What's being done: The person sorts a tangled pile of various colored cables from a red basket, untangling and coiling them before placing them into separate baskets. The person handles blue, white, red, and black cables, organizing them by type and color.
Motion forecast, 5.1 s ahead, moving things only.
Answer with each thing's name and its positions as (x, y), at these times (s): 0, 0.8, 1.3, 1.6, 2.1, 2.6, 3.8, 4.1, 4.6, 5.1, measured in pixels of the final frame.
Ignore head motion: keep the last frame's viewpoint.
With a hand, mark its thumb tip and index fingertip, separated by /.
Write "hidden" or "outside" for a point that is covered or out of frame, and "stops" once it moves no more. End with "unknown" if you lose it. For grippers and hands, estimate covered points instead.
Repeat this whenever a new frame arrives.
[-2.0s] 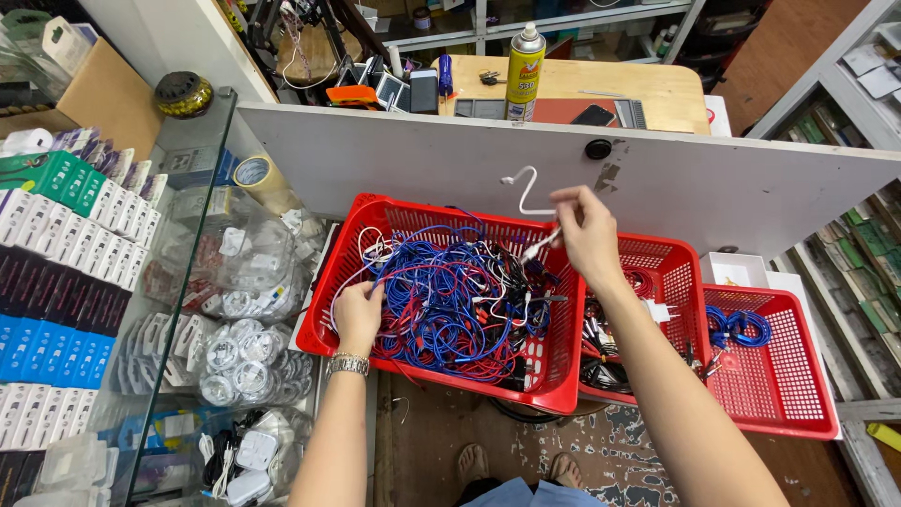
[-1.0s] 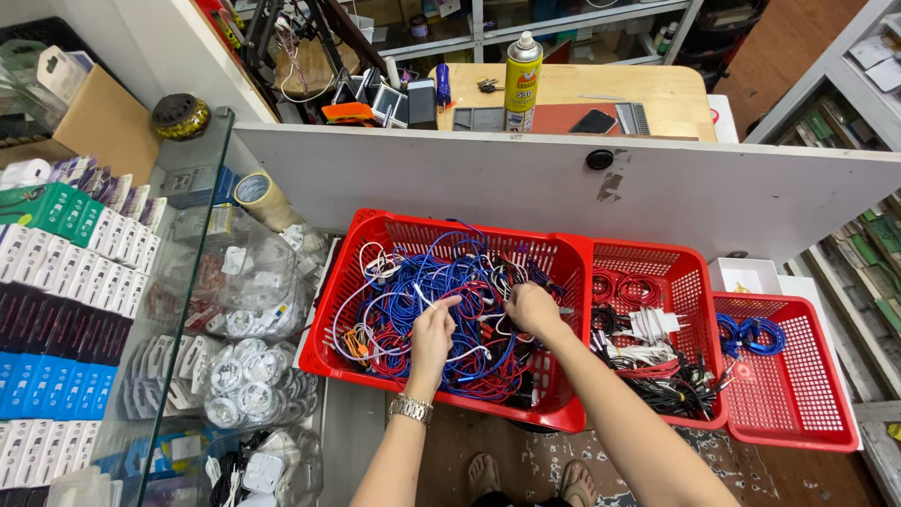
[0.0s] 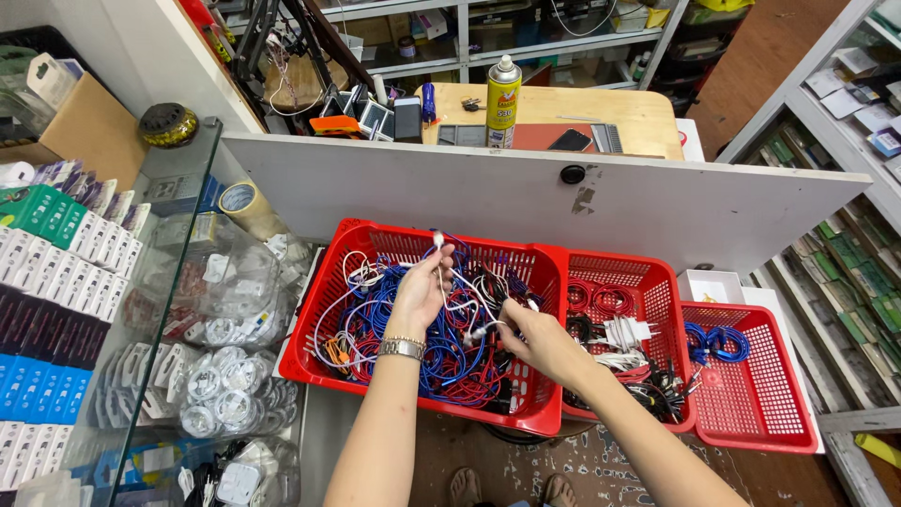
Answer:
bunch of short white cables: (448, 279) (451, 314) (449, 294) (434, 290) (398, 287) (426, 292) (441, 294) (452, 268) (453, 288) (457, 298)
short white USB cable: (490, 313) (486, 263) (499, 289) (485, 348) (454, 351) (486, 301) (520, 326) (516, 296) (468, 279) hidden
left hand: (439, 250)/(452, 247) (445, 287)/(456, 289) (427, 270)/(438, 272) (425, 265)/(438, 272) (381, 259)/(399, 263) (420, 276)/(436, 267) (407, 256)/(427, 261) (467, 261)/(476, 271) (488, 298)/(484, 309) (491, 326)/(485, 327)
right hand: (500, 331)/(510, 323) (519, 237)/(514, 246) (523, 273)/(515, 282) (508, 320)/(515, 315) (465, 372)/(447, 370) (481, 273)/(482, 277) (527, 316)/(514, 318) (516, 271)/(502, 274) (473, 277)/(463, 278) (469, 297)/(468, 300)

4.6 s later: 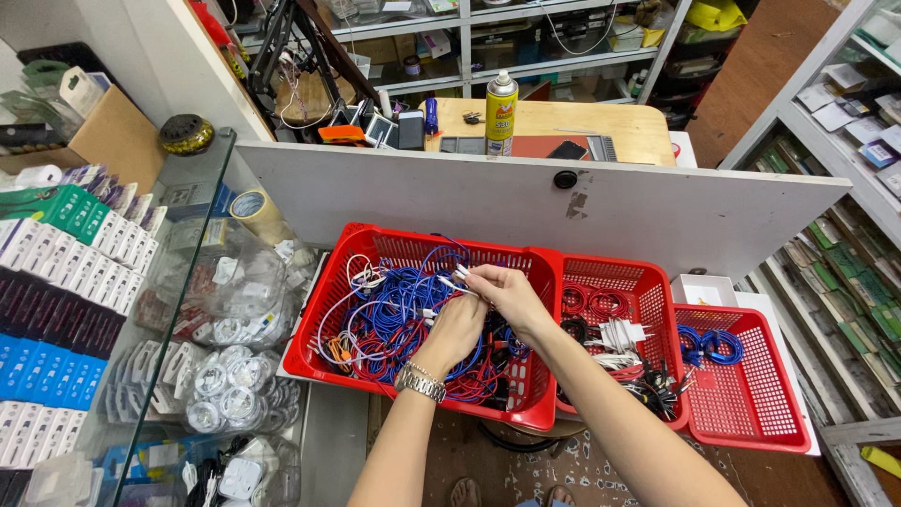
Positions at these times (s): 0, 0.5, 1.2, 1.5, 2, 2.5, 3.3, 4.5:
bunch of short white cables: (450, 287) (454, 298) (456, 281) (439, 278) (430, 298) (413, 329) (417, 330) (410, 286)
white charging cable: hidden hidden hidden hidden hidden (484, 282) (484, 282) (465, 268)
left hand: (484, 297)/(480, 308) (487, 326)/(481, 327) (457, 277)/(461, 278) (435, 261)/(458, 263) (363, 250)/(383, 255) (389, 273)/(402, 289) (431, 300)/(420, 305) (415, 243)/(432, 249)
right hand: (469, 276)/(460, 278) (465, 296)/(464, 299) (463, 269)/(460, 281) (443, 268)/(438, 271) (457, 313)/(461, 326) (496, 322)/(500, 325) (456, 328)/(460, 300) (461, 248)/(473, 260)

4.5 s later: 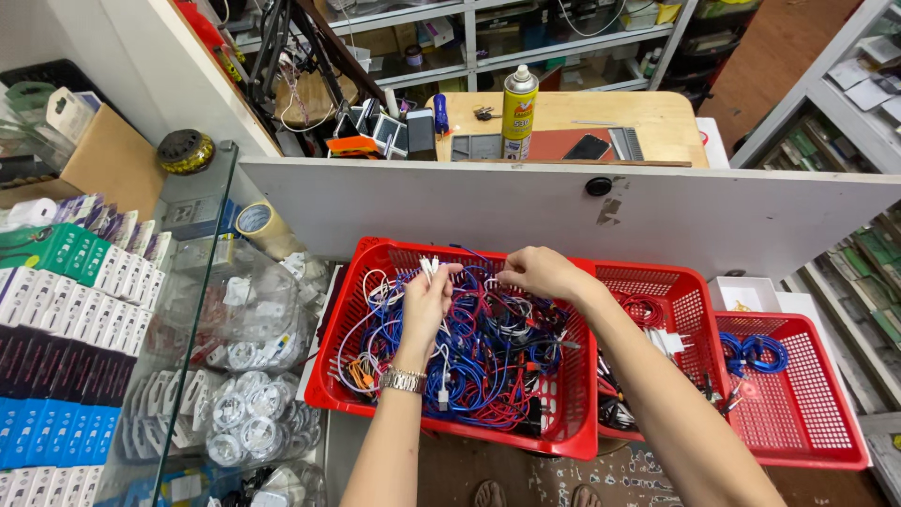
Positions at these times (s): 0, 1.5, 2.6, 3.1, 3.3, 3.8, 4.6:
bunch of short white cables: (439, 317) (434, 280) (408, 342) (351, 371) (340, 365) (328, 331) (411, 313)
left hand: (442, 271)/(460, 275) (395, 202)/(419, 221) (320, 297)/(341, 304) (261, 332)/(284, 337) (289, 317)/(287, 342) (315, 280)/(331, 279) (428, 312)/(421, 315)
right hand: (492, 275)/(505, 285) (454, 296)/(438, 309) (466, 369)/(477, 366) (414, 392)/(404, 399) (408, 353)/(403, 334) (413, 360)/(403, 333) (416, 368)/(409, 345)

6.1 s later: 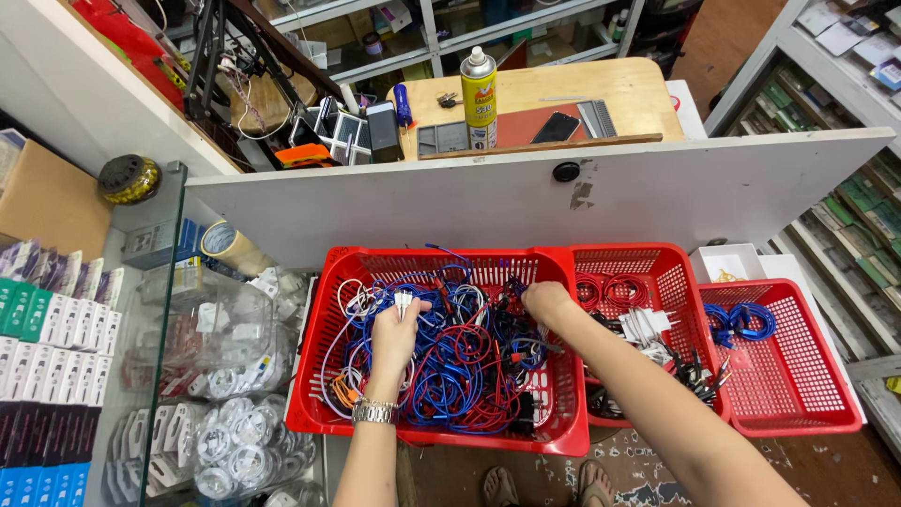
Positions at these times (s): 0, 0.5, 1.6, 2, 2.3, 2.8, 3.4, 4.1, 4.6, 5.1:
bunch of short white cables: (405, 321) (412, 324) (426, 362) (426, 377) (425, 378) (429, 375) (463, 365) (443, 372) (462, 366) (464, 343)
white cable with twist tie: hidden (531, 303) (469, 300) (447, 290) (432, 303) (444, 318) (467, 335) (428, 334) (466, 317) (470, 291)
left hand: (416, 303)/(429, 308) (425, 300)/(440, 304) (415, 324)/(439, 327) (396, 315)/(415, 306) (409, 318)/(405, 332) (429, 324)/(429, 336) (462, 322)/(462, 326) (439, 328)/(450, 330) (481, 318)/(477, 324) (485, 300)/(483, 304)
right hand: (535, 306)/(535, 306) (534, 272)/(536, 267) (487, 286)/(473, 276) (474, 283)/(470, 275) (458, 306)/(455, 294) (465, 317)/(452, 307) (489, 316)/(480, 313) (516, 361)/(521, 349) (477, 296)/(475, 293) (491, 301)/(487, 296)

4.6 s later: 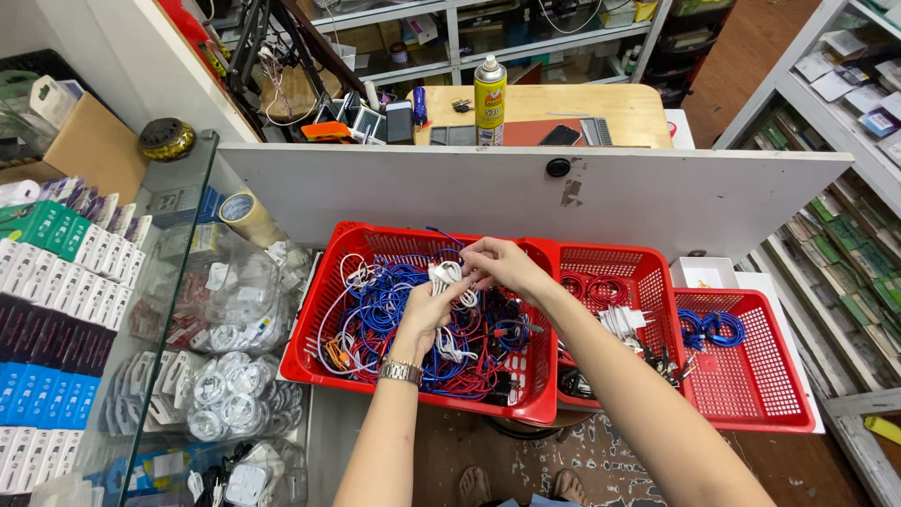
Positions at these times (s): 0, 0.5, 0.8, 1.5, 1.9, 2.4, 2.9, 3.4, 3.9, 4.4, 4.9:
bunch of short white cables: (445, 321) (448, 300) (451, 301) (464, 309) (461, 314) (454, 309) (435, 318) (433, 326) (433, 319) (398, 318) (389, 314)
white cable with twist tie: (453, 279) (459, 255) (473, 247) (485, 263) (483, 264) (472, 264) (448, 265) (466, 295) (470, 270) (504, 259) (490, 269)
left hand: (466, 280)/(462, 286) (471, 263)/(469, 269) (483, 267)/(473, 266) (484, 275)/(476, 281) (479, 279)/(477, 286) (469, 280)/(465, 284) (446, 280)/(452, 282) (451, 304)/(454, 307) (436, 277)/(437, 281) (367, 279)/(373, 284) (347, 276)/(356, 276)
right hand: (465, 261)/(464, 261) (476, 265)/(473, 263) (477, 254)/(476, 261) (490, 272)/(499, 273) (488, 267)/(491, 265) (472, 266)/(478, 273) (464, 277)/(463, 283) (493, 266)/(494, 266) (499, 246)/(488, 250) (635, 226)/(625, 227) (621, 218)/(611, 218)

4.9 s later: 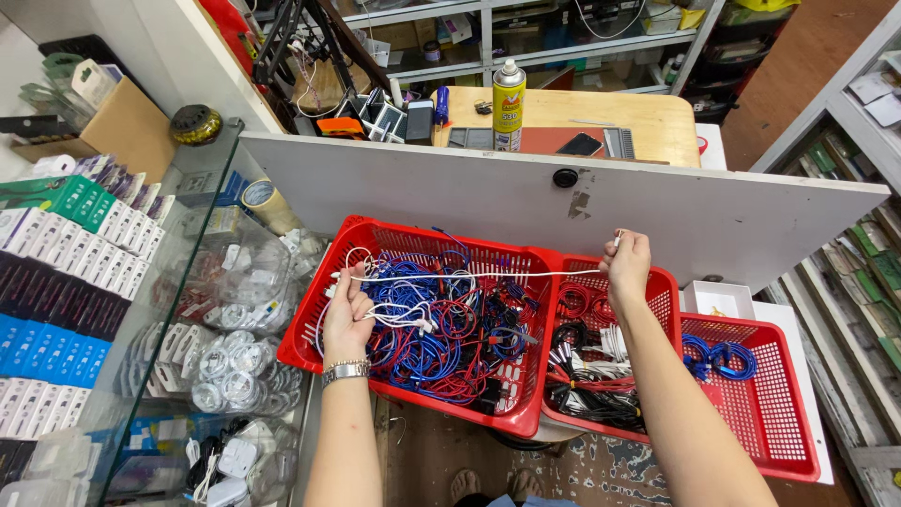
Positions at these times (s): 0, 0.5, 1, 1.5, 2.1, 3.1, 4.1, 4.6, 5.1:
bunch of short white cables: (380, 310) (380, 304) (374, 291) (383, 293) (377, 276) (377, 297) (527, 316) (634, 306) (636, 296)
white cable with twist tie: (486, 275) (462, 312) (432, 292) hidden hidden hidden hidden hidden hidden
left hand: (342, 269)/(351, 270) (373, 261)/(384, 261) (377, 248)/(388, 253) (380, 247)/(380, 259) (348, 229)/(349, 238) (327, 245)/(339, 246) (547, 300)/(546, 317) (651, 293)/(646, 306) (648, 284)/(642, 299)
right hand: (628, 234)/(617, 233) (502, 284)/(500, 275) (442, 299)/(436, 309) (445, 249)/(449, 232) (384, 291)/(387, 312) (425, 320)/(410, 324) (556, 284)/(552, 285) (695, 292)/(706, 309) (713, 296)/(718, 304)

